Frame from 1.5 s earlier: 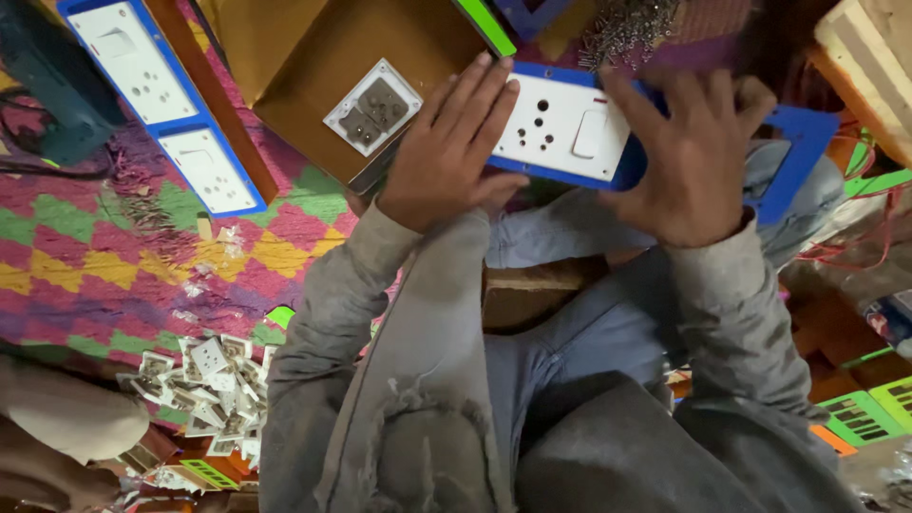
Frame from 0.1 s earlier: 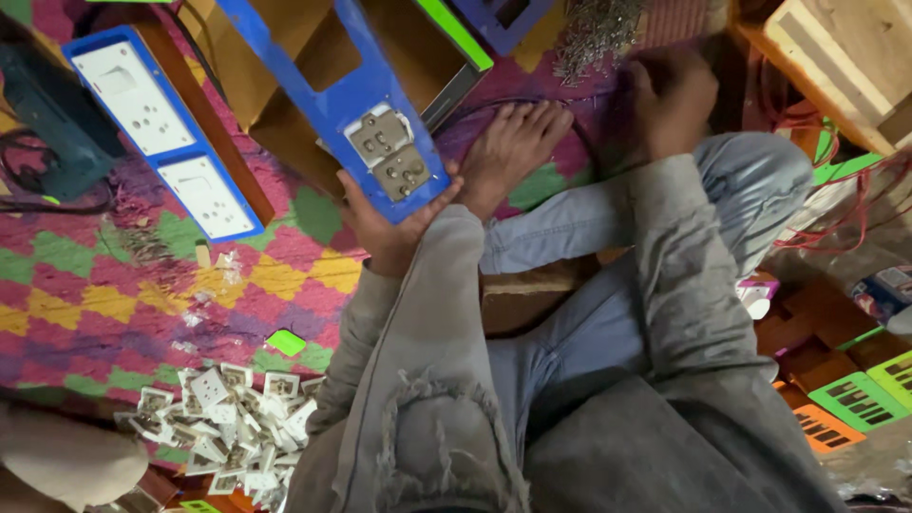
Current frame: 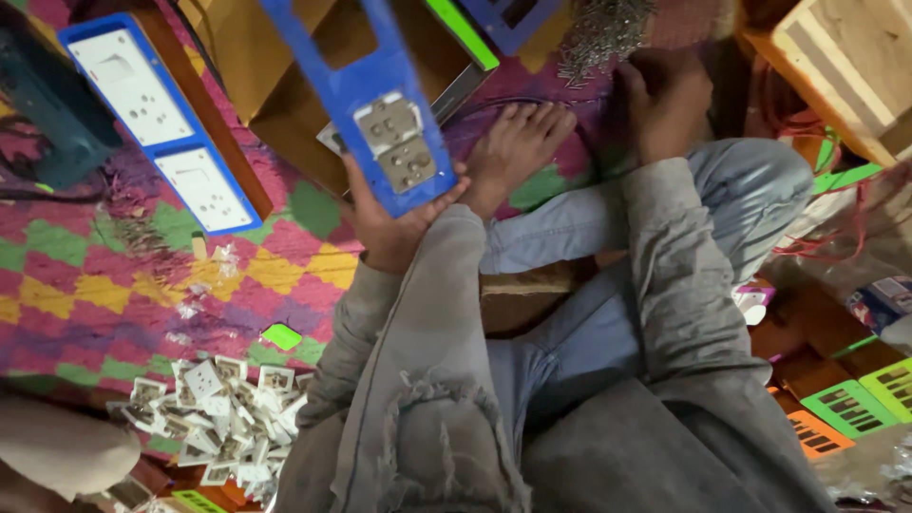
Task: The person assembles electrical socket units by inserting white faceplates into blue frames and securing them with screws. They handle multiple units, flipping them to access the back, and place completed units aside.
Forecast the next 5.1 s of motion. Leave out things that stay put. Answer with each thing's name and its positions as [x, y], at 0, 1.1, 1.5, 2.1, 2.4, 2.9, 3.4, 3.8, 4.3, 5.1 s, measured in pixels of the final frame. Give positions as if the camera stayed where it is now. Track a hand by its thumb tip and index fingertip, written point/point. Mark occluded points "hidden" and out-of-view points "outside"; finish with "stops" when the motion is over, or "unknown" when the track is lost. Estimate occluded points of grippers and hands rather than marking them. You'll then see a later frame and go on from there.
blue frame with white socket faceplate: [368, 88] [403, 85] [417, 93] [420, 96] [423, 96] [422, 97] [423, 99] [421, 99] [421, 96] [466, 126]
left hand: [342, 160]/[414, 132] [366, 134]/[450, 126] [373, 132]/[446, 106] [374, 133]/[445, 104] [376, 129]/[445, 102] [376, 130]/[438, 105] [376, 135]/[437, 107] [376, 132]/[440, 107] [373, 131]/[434, 105] [466, 166]/[447, 123]
right hand: [626, 60]/[642, 51] [623, 31]/[631, 23] [489, 158]/[489, 139] [478, 159]/[474, 144] [476, 157]/[477, 142] [471, 174]/[474, 145] [474, 171]/[478, 149] [475, 168]/[479, 148] [474, 162]/[490, 134] [516, 173]/[499, 144]

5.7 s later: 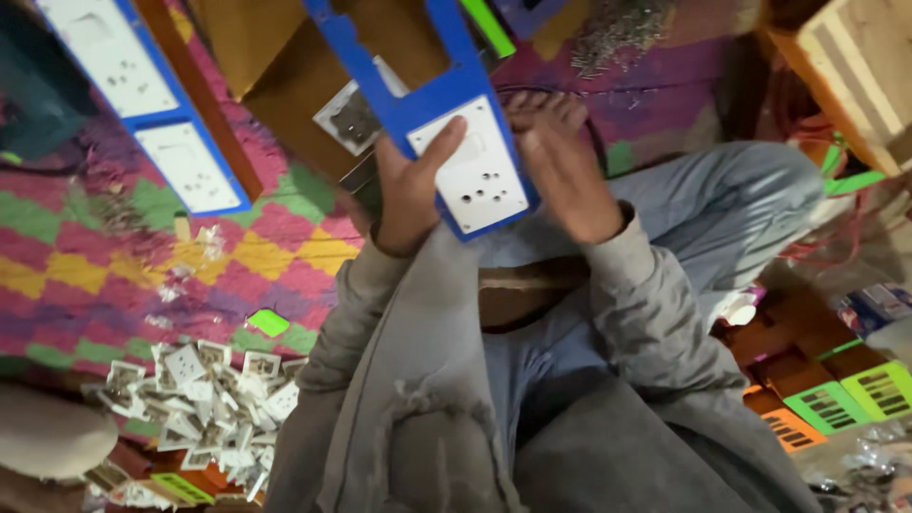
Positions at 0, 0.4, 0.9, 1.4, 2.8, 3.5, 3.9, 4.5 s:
blue frame with white socket faceplate: [436, 111] [448, 108] [460, 106] [473, 107] [475, 111] [482, 114] [480, 114] [484, 122]
left hand: [460, 126]/[462, 108] [471, 129]/[463, 105] [483, 123]/[479, 105] [495, 127]/[496, 113] [495, 137]/[494, 116] [502, 137]/[501, 120] [501, 138]/[500, 117] [505, 143]/[495, 99]
right hand: [528, 142]/[511, 126] [649, 12]/outside [652, 2]/outside [592, 95]/[606, 88] [528, 123]/[552, 93] [526, 123]/[547, 96] [528, 126]/[544, 103] [524, 128]/[558, 102]

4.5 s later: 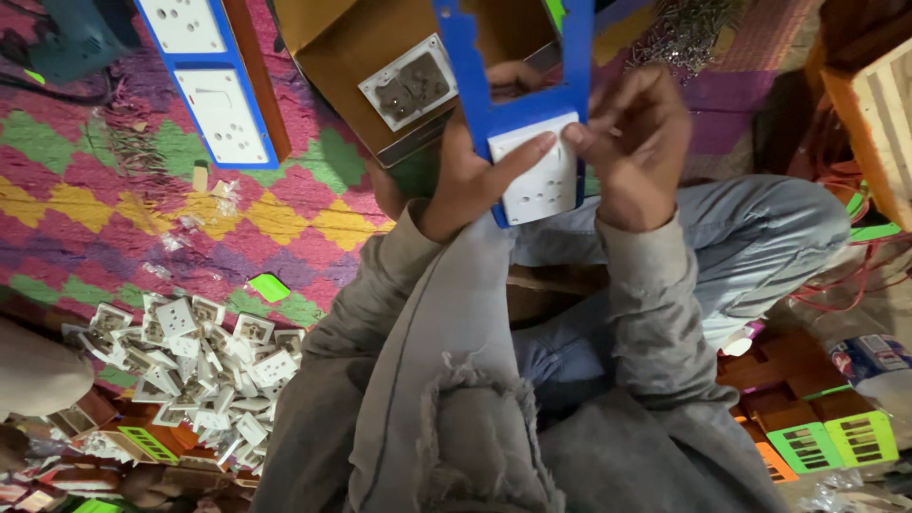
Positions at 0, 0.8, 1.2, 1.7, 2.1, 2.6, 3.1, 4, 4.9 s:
blue frame with white socket faceplate: [532, 114] [537, 115] [540, 194] [523, 134] [442, 57] [466, 62] [466, 65] [482, 63] [477, 60]
left hand: [550, 138]/[547, 93] [508, 214]/[564, 129] [501, 226]/[581, 177] [482, 214]/[467, 91] [370, 108]/[474, 43] [385, 108]/[485, 36] [386, 122]/[509, 80] [404, 121]/[500, 69] [404, 108]/[494, 78]
right hand: [569, 127]/[608, 106] [612, 184]/[616, 146] [620, 244]/[618, 210] [750, 79]/[755, 72] [709, 61]/[743, 49] [692, 64]/[710, 61] [550, 81]/[569, 56] [521, 71]/[540, 54] [494, 111]/[520, 89]

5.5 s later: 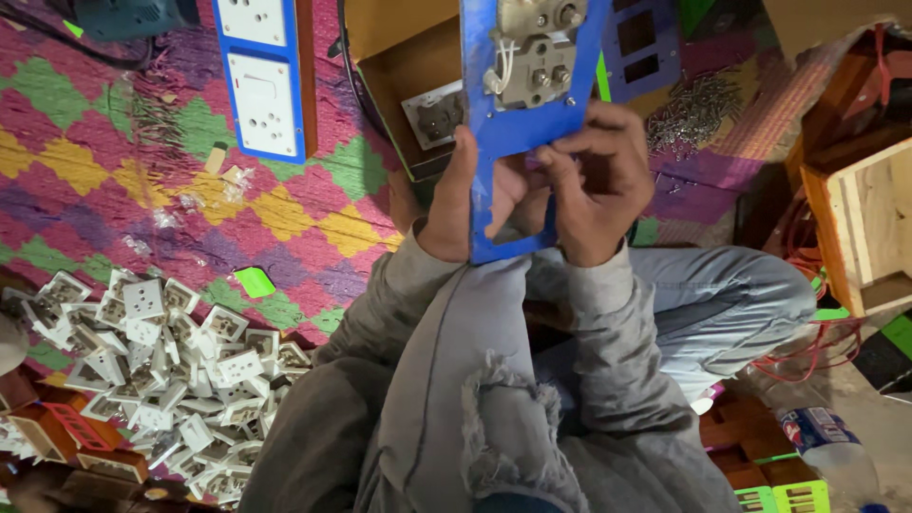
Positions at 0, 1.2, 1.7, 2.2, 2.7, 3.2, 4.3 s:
blue frame with white socket faceplate: [530, 100] [541, 213] [557, 234] [559, 221] [546, 227] [553, 218] [548, 220]
small metal screw: hidden hidden hidden hidden [611, 245] [590, 232] hidden
left hand: [458, 131]/[538, 116] [518, 160]/[524, 135] [543, 197]/[552, 170] [544, 172]/[547, 165] [523, 180]/[529, 173] [545, 184]/[554, 163] [547, 193]/[559, 168]
right hand: [537, 144]/[556, 132] [746, 112]/[769, 89] [759, 88]/[781, 61] [753, 100]/[777, 81] [622, 244]/[630, 240] [595, 234]/[604, 229] [586, 241]/[596, 213]

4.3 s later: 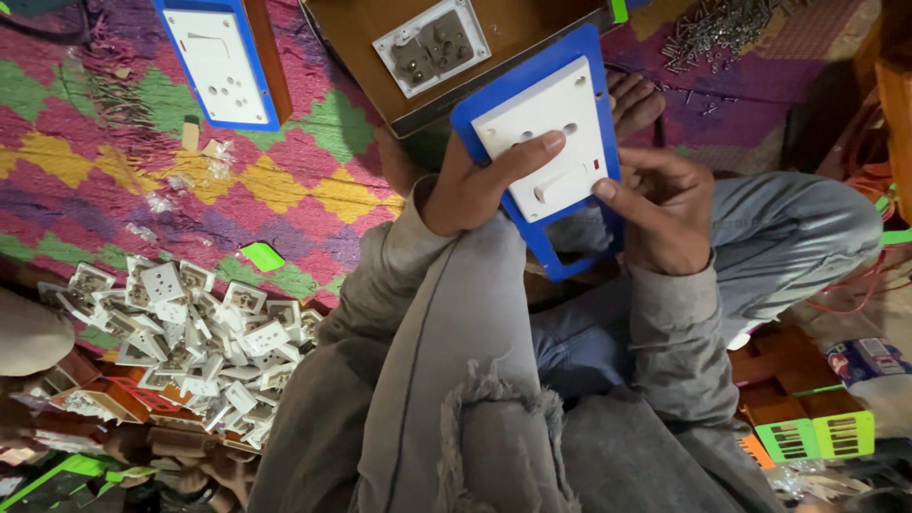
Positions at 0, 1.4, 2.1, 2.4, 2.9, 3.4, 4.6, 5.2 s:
blue frame with white socket faceplate: [556, 171] [606, 143] [448, 23] [488, 31] [539, 32] [549, 34] [543, 43] [538, 38]
left hand: [551, 144]/[563, 110] [510, 193]/[580, 105] [396, 103]/[495, 39] [422, 89]/[521, 48] [473, 82]/[539, 61] [484, 96]/[549, 73] [478, 99]/[567, 104] [495, 133]/[516, 33]
right hand: [602, 189]/[612, 155] [896, 101]/[907, 82] [740, 44]/[756, 31] [750, 35]/[756, 31] [632, 89]/[648, 73] [585, 62]/[601, 44] [604, 99]/[627, 54] [585, 107]/[613, 60]

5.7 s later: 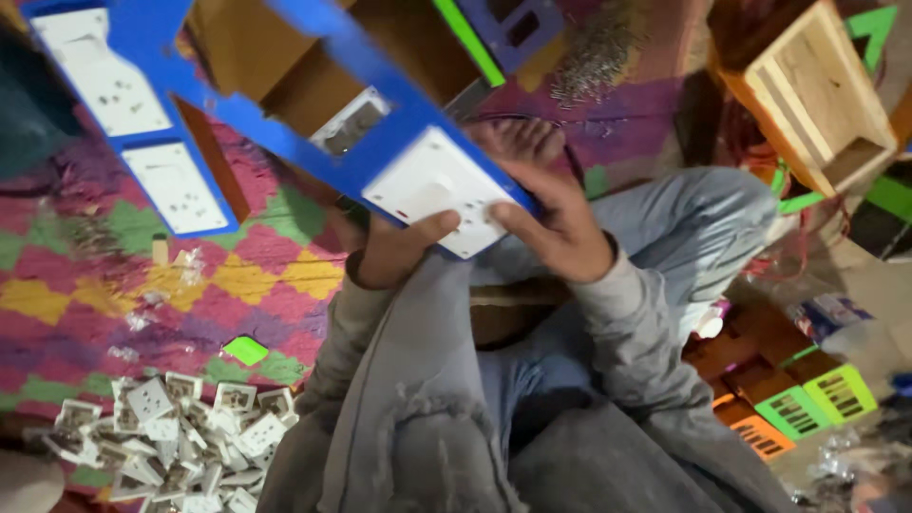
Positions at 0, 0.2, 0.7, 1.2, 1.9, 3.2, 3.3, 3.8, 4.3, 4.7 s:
blue frame with white socket faceplate: [373, 145] [353, 133] [371, 148] [354, 156] [347, 174] [382, 157] [401, 138] [402, 180] [406, 191] [377, 171]
left hand: [455, 214]/[438, 150] [415, 182]/[416, 135] [445, 187]/[434, 138] [436, 184]/[410, 137] [435, 193]/[412, 146] [462, 187]/[438, 125] [469, 210]/[432, 127] [490, 249]/[435, 150] [491, 257]/[460, 171] [474, 251]/[462, 201]
right hand: [499, 213]/[488, 172] [612, 77]/[601, 79] [651, 38]/[669, 8] unknown

